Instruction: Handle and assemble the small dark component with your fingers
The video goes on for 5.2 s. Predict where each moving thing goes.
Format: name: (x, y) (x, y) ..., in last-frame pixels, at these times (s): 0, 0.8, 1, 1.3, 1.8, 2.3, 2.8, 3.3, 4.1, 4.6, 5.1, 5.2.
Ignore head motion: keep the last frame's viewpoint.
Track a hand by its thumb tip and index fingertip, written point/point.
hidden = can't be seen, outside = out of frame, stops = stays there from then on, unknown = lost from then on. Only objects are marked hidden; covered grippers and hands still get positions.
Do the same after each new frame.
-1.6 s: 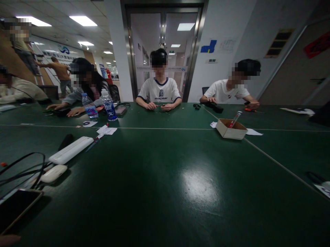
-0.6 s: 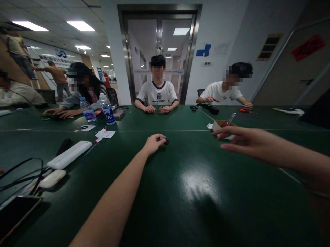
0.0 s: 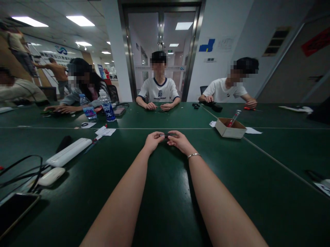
left hand: (166, 137)/(164, 134) (164, 136)/(163, 133) (163, 135)/(162, 132) (163, 134)/(162, 133) (163, 134)/(162, 135) (163, 133)/(161, 137) (161, 132)/(160, 139) (160, 132)/(160, 141) (160, 134)/(159, 142) (162, 132)/(161, 140) (166, 134)/(164, 135) (165, 134)/(163, 136)

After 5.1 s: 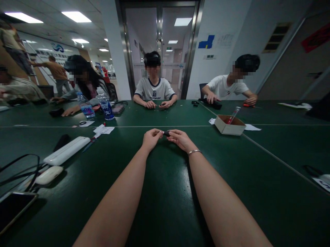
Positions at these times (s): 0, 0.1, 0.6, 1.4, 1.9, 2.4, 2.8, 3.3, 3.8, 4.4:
left hand: (165, 132)/(163, 133) (164, 132)/(162, 133) (162, 130)/(161, 136) (158, 127)/(157, 135) (158, 128)/(156, 137) (163, 132)/(160, 133) (163, 131)/(161, 133) stops

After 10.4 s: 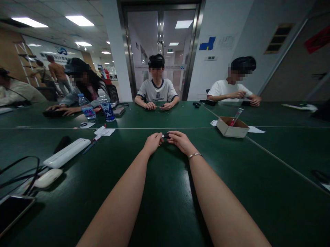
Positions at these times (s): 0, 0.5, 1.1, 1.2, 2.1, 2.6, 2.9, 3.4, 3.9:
right hand: (168, 135)/(168, 133) (168, 135)/(168, 133) (168, 135)/(168, 133) (168, 135)/(168, 133) (168, 135)/(168, 133) (167, 135)/(168, 133) (167, 136)/(167, 133) (165, 141)/(166, 135) (162, 145)/(163, 141)

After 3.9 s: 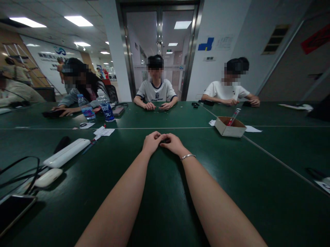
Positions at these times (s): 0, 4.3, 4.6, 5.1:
right hand: (161, 145)/(162, 141) (164, 143)/(164, 139) (164, 143)/(163, 139) (167, 141)/(166, 137)

